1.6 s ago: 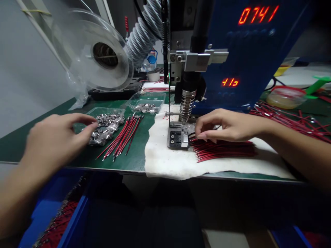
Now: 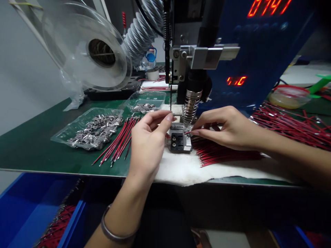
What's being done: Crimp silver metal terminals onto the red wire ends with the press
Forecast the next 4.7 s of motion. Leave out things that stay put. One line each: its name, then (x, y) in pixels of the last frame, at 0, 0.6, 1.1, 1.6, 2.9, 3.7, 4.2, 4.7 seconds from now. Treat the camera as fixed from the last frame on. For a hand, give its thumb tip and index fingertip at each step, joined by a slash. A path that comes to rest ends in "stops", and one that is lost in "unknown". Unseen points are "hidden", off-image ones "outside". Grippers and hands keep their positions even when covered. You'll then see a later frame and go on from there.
small silver metal terminal: (173, 117) (174, 127) (182, 130) stops
left hand: (172, 116)/(170, 113) (175, 127)/(175, 120) (180, 129)/(180, 129) (183, 130)/(184, 128) (184, 130)/(177, 131) (182, 130)/(177, 134) stops

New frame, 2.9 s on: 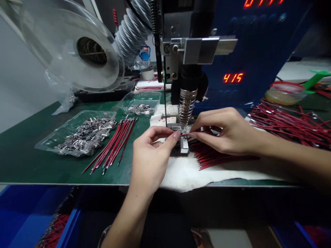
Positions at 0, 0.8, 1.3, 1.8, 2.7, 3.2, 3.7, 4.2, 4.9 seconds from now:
right hand: (194, 135)/(192, 137) (192, 134)/(192, 135) (193, 133)/(192, 136) (193, 134)/(191, 136) (192, 133)/(192, 136) (193, 134)/(193, 137) (194, 134)/(192, 136) (195, 135)/(192, 137) (204, 135)/(197, 138)

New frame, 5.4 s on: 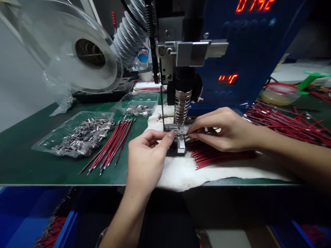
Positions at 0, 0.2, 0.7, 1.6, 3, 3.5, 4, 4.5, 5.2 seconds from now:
red and black wire pair: (188, 134) (187, 134) (185, 133) (186, 134) (185, 134) (186, 135) (180, 141) (172, 149) (120, 151)
small silver metal terminal: (176, 134) (177, 134) (178, 133) (179, 135) (178, 135) (179, 135) (165, 128) (148, 119) hidden
left hand: (176, 131)/(172, 139) (176, 132)/(172, 139) (176, 133)/(172, 140) (169, 129)/(172, 139) (171, 129)/(171, 141) (172, 128)/(170, 140) (176, 149)/(179, 155) (174, 149)/(176, 158) (125, 135)/(117, 144)
right hand: (195, 137)/(190, 138) (194, 137)/(188, 138) (191, 137)/(185, 136) (191, 138)/(187, 138) (192, 138)/(186, 138) (192, 139)/(187, 138) (197, 146)/(198, 144) (206, 145)/(207, 146) (198, 138)/(192, 140)

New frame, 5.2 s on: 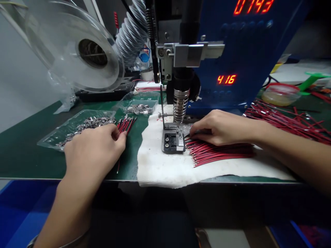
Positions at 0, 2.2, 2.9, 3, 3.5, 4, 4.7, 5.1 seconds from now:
red and black wire pair: (191, 135) hidden (193, 133) (192, 134) (197, 130) (198, 124) (194, 134) (192, 132)
small silver metal terminal: hidden hidden hidden hidden hidden hidden (82, 114) (148, 134)
left hand: (126, 133)/(118, 141) (104, 131)/(102, 134) (105, 132)/(100, 134) (105, 130)/(100, 134) (104, 134)/(102, 134) (97, 127)/(92, 128) (86, 117)/(78, 114) (148, 134)/(145, 133)

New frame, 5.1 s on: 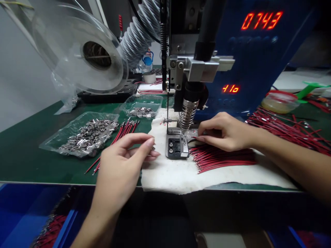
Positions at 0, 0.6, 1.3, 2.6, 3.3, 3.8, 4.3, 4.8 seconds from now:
small silver metal terminal: (154, 140) (167, 136) (168, 131) (181, 137) stops
left hand: (155, 140)/(151, 138) (171, 138)/(165, 135) (172, 129)/(170, 132) (183, 136)/(180, 137) (183, 134)/(175, 136) (183, 134)/(176, 138) stops
right hand: (202, 140)/(203, 142) (202, 141)/(202, 143) (194, 140)/(189, 140) (193, 141)/(192, 139) stops

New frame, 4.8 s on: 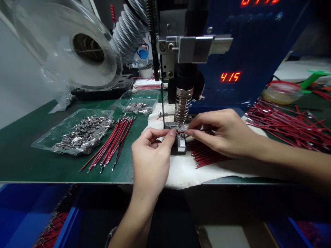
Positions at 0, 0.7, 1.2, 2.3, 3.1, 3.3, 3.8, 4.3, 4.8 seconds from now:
red and black wire pair: (187, 132) (187, 132) (187, 132) (187, 132) (188, 132) (188, 133) (197, 134) (200, 131) (198, 133)
small silver metal terminal: (177, 132) (177, 131) (177, 131) (177, 131) (176, 130) (172, 128) (144, 109) (138, 100) (141, 102)
left hand: (177, 130)/(171, 135) (177, 130)/(171, 135) (177, 131)/(171, 135) (178, 130)/(171, 135) (176, 131)/(169, 134) (173, 130)/(169, 128) (146, 111)/(143, 113) (140, 98)/(137, 101) (139, 102)/(140, 103)
right hand: (190, 133)/(190, 134) (191, 133)/(191, 135) (191, 133)/(191, 135) (191, 133)/(191, 136) (194, 134)/(193, 136) (194, 135)/(193, 136) (199, 137)/(197, 137) (210, 133)/(207, 136) (206, 134)/(208, 136)

